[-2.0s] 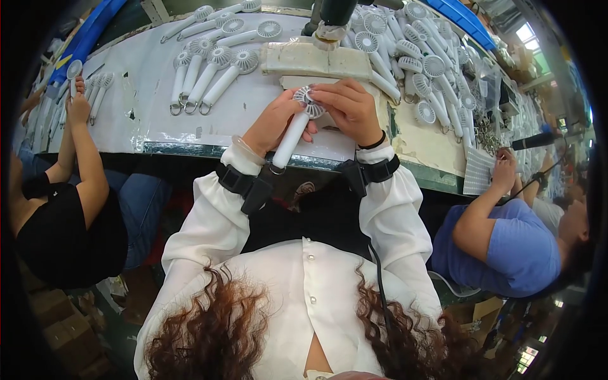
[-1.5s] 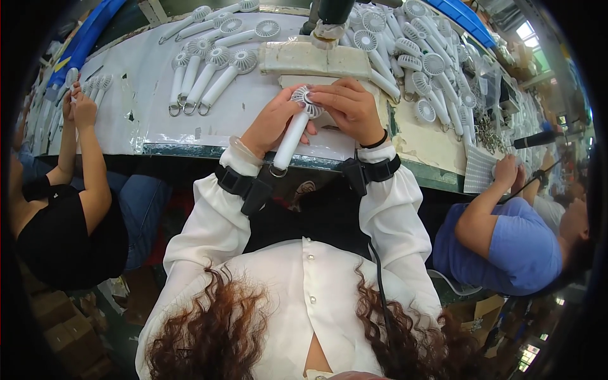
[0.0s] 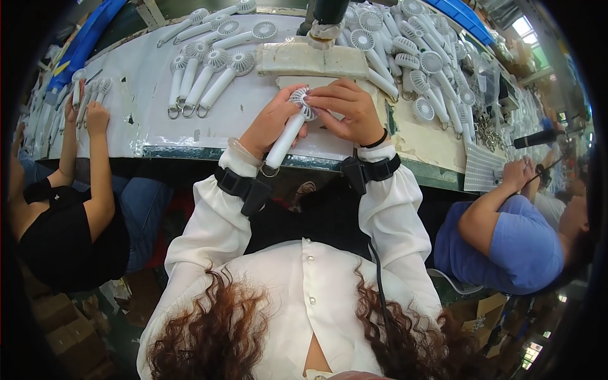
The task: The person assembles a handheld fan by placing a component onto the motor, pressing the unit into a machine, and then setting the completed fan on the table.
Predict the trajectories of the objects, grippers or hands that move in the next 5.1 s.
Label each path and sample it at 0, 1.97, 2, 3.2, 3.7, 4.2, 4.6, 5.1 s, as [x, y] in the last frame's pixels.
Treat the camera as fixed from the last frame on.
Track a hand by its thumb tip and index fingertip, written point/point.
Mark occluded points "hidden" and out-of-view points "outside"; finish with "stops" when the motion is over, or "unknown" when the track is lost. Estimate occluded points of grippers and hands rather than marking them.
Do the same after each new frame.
right hand: [322, 110]/[310, 100] [322, 108]/[313, 97] [322, 108]/[313, 97] [329, 109]/[311, 90] [328, 108]/[312, 84] [320, 107]/[312, 91] [323, 104]/[315, 94] [324, 106]/[312, 97]

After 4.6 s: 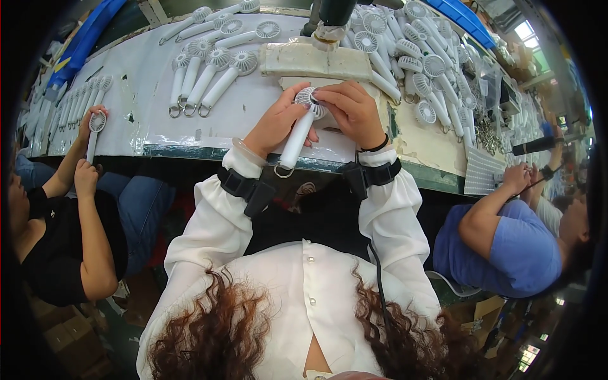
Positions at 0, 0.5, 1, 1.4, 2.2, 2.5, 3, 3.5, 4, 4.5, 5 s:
white handheld fan: [300, 128] [296, 127] [295, 128] [294, 128] [292, 123] [296, 125] [304, 119] [319, 91] [316, 83] [313, 75] [310, 75]
metal press lever with knob: hidden hidden hidden hidden hidden hidden hidden outside outside outside [404, 46]
left hand: [303, 103]/[311, 87] [301, 104]/[312, 87] [300, 105]/[312, 90] [304, 104]/[312, 88] [302, 101]/[306, 85] [307, 106]/[309, 85] [314, 108]/[312, 78] [324, 114]/[314, 83] [321, 95]/[310, 76] [319, 83]/[308, 66] [319, 83]/[305, 67]
right hand: [327, 105]/[319, 95] [328, 107]/[317, 98] [328, 111]/[315, 101] [329, 115]/[316, 102] [329, 111]/[312, 99] [329, 104]/[321, 89] [318, 100]/[318, 76] [333, 68]/[338, 55] [338, 71]/[332, 60] unknown

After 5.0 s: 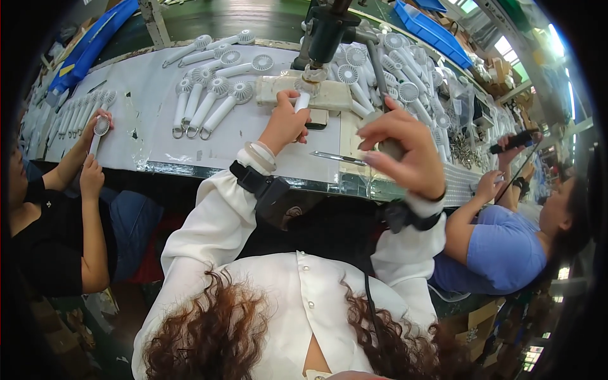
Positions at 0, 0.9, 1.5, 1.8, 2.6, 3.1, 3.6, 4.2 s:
white handheld fan: [301, 104] [305, 116] [235, 135] [225, 126] [249, 118] [285, 112] [307, 111] [312, 110]
metal press lever with knob: [380, 81] [404, 25] [382, 24] stops
left hand: [309, 113]/[297, 98] [307, 128]/[296, 112] [233, 144]/[229, 134] [224, 132]/[218, 124] [243, 119]/[255, 113] [284, 116]/[292, 111] [305, 116]/[311, 106] [310, 115]/[317, 105]
right hand: [362, 164]/[367, 137] outside [407, 103]/[399, 94] [364, 119]/[359, 114] [375, 121]/[370, 117] [372, 124]/[367, 121] [362, 114]/[356, 108] [339, 107]/[334, 101]

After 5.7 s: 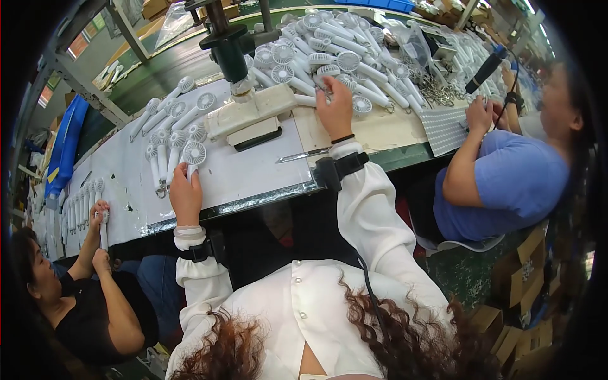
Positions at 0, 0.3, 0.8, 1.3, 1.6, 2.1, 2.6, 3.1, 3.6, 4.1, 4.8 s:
white handheld fan: [366, 70] [366, 70] [347, 83] [257, 130] [267, 147] [261, 155] [257, 159] [255, 163] [257, 159] [255, 157] [252, 157]
left hand: [195, 172]/[183, 163] [199, 174]/[184, 163] [243, 162]/[236, 144] [248, 131]/[245, 120] [249, 129]/[260, 122] [250, 133]/[255, 124] [261, 136]/[258, 126] [260, 138]/[257, 131] [255, 137]/[259, 128] [252, 135]/[258, 127] [250, 136]/[255, 125]
right hand: [319, 91]/[322, 79] [355, 89]/[362, 74] [345, 87]/[348, 74] [263, 133]/[261, 113] [278, 117]/[273, 100] [275, 124]/[268, 109] [273, 126]/[265, 117] [267, 133]/[259, 127] [270, 127]/[261, 122] [270, 127]/[259, 122] [270, 132]/[255, 127]

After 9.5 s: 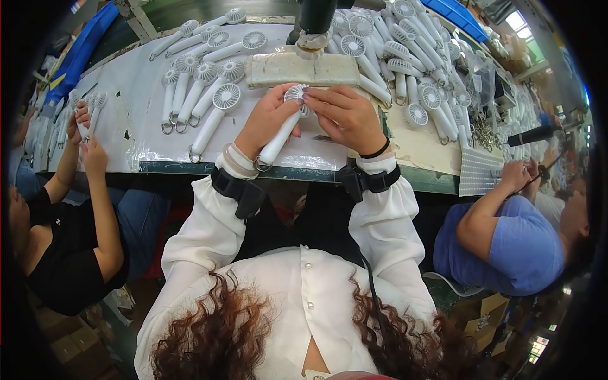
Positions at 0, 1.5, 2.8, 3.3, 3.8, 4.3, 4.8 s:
white handheld fan: [285, 124] [285, 119] [299, 111] [299, 90] [294, 88] [306, 87] [295, 89]
metal press lever with knob: hidden hidden outside outside outside [419, 14] [378, 52]
left hand: [298, 102]/[303, 90] [298, 99]/[291, 78] [304, 119]/[301, 91] [303, 109]/[298, 88] [302, 105]/[299, 85] stops
right hand: [325, 113]/[308, 100] [325, 112]/[306, 96] [327, 101]/[316, 80] [321, 85]/[311, 65] outside [497, 55]/[443, 17] [353, 128]/[347, 119]

